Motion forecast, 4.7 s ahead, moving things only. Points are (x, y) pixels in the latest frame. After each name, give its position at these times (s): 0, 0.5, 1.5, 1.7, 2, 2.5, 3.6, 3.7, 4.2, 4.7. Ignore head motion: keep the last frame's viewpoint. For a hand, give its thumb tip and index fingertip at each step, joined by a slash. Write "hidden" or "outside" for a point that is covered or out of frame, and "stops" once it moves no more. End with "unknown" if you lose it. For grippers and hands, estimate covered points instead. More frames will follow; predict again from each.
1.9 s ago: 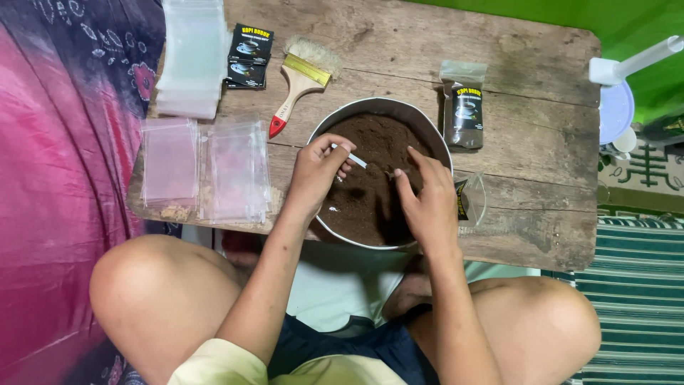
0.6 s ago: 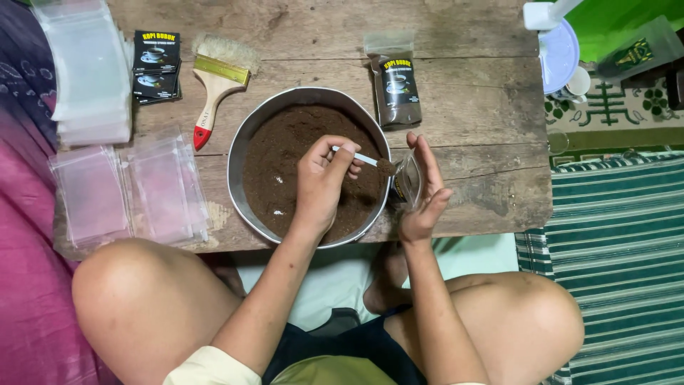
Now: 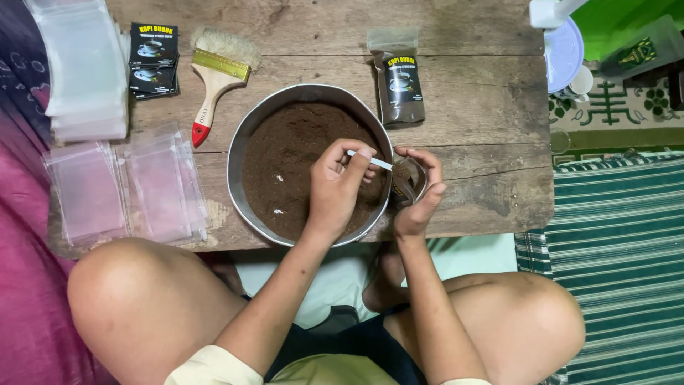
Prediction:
small white plastic spoon: (382, 164) (396, 178) (327, 157) (321, 160) (313, 165) (303, 170) (304, 171) (304, 171) (308, 176) (302, 160)
small metal spoon: hidden (338, 162) (338, 162) (338, 162) (338, 162) (333, 168) (330, 177) (329, 177) (336, 188) (338, 167)
left hand: (369, 151)/(372, 150) (392, 165)/(394, 173) (321, 150)/(322, 150) (306, 172)/(306, 170) (294, 167)/(295, 167) (293, 167)/(294, 170) (293, 165)/(303, 166) (293, 166)/(305, 166) (293, 170)/(307, 173) (282, 156)/(296, 151)
right hand: (450, 187)/(409, 150) (448, 184)/(405, 148) (450, 185)/(450, 139) (401, 200)/(398, 178) (328, 180)/(326, 141) (336, 173)/(334, 153) (333, 179)/(328, 171) (334, 178)/(327, 170) (338, 180)/(333, 176) (343, 170)/(332, 162)

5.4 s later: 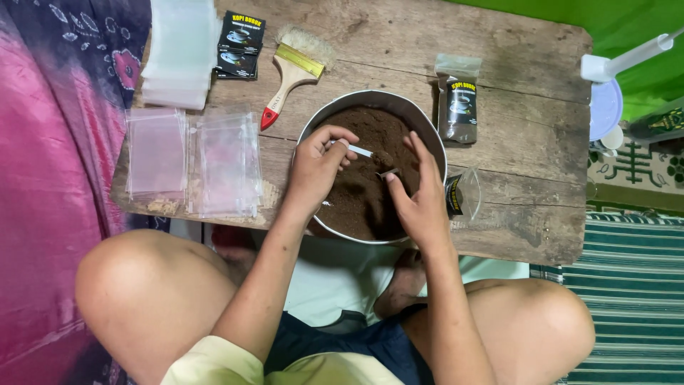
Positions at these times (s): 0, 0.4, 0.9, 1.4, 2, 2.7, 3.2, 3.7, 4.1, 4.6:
small white plastic spoon: (361, 152) (379, 155) (414, 162) (429, 169) (443, 176) (391, 155) (351, 181) stops
small metal spoon: (386, 173) (385, 174) (385, 174) (385, 174) (385, 174) (385, 174) (385, 174) (382, 175) (378, 191) (374, 195)
open clear coffee pouch with black label: (462, 195) (462, 195) (462, 195) (448, 195) (444, 195) (457, 191) stops
left hand: (342, 145)/(354, 140) (361, 147)/(373, 143) (395, 153)/(407, 149) (411, 161)/(424, 157) (432, 174)/(446, 171) (375, 147)/(387, 144) (342, 174)/(349, 168) (333, 176)/(343, 182) (337, 173)/(347, 177) (337, 177)/(349, 183)
right hand: (390, 177)/(413, 132) (501, 209)/(503, 163) (424, 214)/(500, 163) (419, 192)/(480, 159) (415, 192)/(473, 159) (451, 193)/(492, 157) (423, 214)/(413, 205) (380, 181)/(386, 158) (387, 187)/(378, 180) (381, 190)/(373, 184)

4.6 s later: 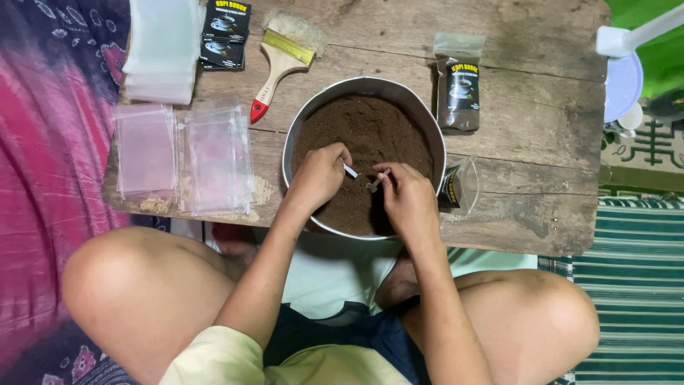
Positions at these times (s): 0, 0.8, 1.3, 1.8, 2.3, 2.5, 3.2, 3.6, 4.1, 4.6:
small white plastic spoon: (351, 171) (343, 151) (348, 151) (377, 146) (420, 156) (438, 163) (413, 142) (363, 148) stops
small metal spoon: (375, 183) (385, 163) stops
left hand: (336, 165)/(349, 171) (324, 146)/(341, 142) (335, 144)/(345, 141) (360, 136)/(370, 128) (404, 143)/(414, 135) (427, 150)/(435, 143) (395, 132)/(407, 127) (347, 140)/(358, 136) stops
right hand: (382, 177)/(374, 172) (384, 169)/(384, 149) (398, 193)/(451, 131) (426, 205)/(514, 148) (417, 185)/(458, 145) (414, 183)/(451, 152) (425, 191)/(482, 142) (436, 181)/(480, 151) (430, 189)/(503, 148) (423, 189)/(482, 143)

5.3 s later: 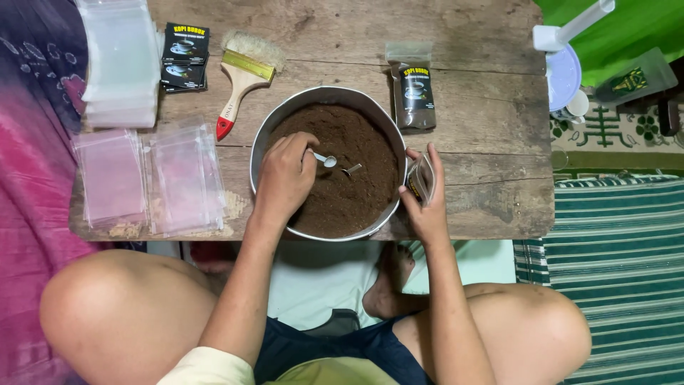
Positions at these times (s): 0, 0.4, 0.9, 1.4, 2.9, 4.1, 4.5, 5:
small white plastic spoon: (321, 158) (313, 159) hidden hidden hidden (324, 174) (313, 157) (310, 150)
small metal spoon: (352, 169) (352, 169) (352, 169) (352, 169) (345, 155) (353, 173) (352, 161) (351, 170)
left hand: (308, 153)/(316, 146) (299, 154)/(308, 147) (294, 167)/(297, 163) (309, 169)/(311, 173) (326, 162)/(332, 159) (315, 172)/(325, 172) (296, 156)/(313, 148) (296, 147)/(311, 139)
right hand: (396, 188)/(435, 143) (391, 203)/(448, 145) (469, 205)/(494, 142) (346, 183)/(341, 149) (349, 163)/(341, 155) (355, 178)/(349, 170) (357, 163)/(350, 150) (347, 174)/(343, 164)

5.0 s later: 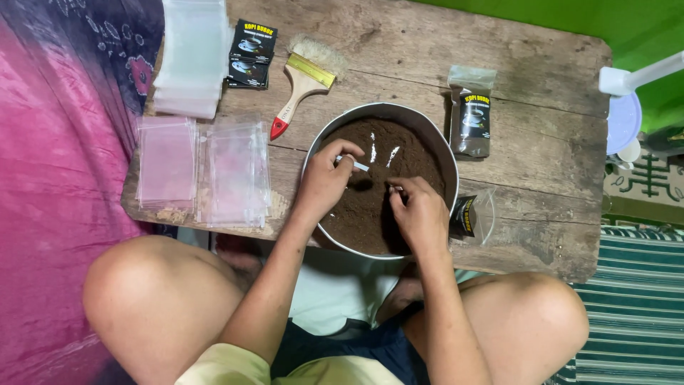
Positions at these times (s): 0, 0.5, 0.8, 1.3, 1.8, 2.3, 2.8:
small white plastic spoon: (359, 166) (365, 164) (392, 172) (432, 178) (448, 191) (450, 183) (407, 162)
open clear coffee pouch with black label: (471, 217) (471, 217) (471, 217) (464, 214) (455, 210) (470, 213) (475, 206)
left hand: (346, 162)/(362, 155) (352, 160)/(366, 155) (378, 167)/(393, 160) (417, 170)/(434, 162) (435, 186)/(453, 177) (429, 181)/(452, 176) (384, 158)/(401, 154)
right hand: (391, 193)/(388, 183) (407, 201)/(423, 165) (446, 237)/(501, 184) (429, 237)/(491, 177) (424, 211)/(456, 185) (444, 209)/(469, 185) (453, 201)/(482, 174)

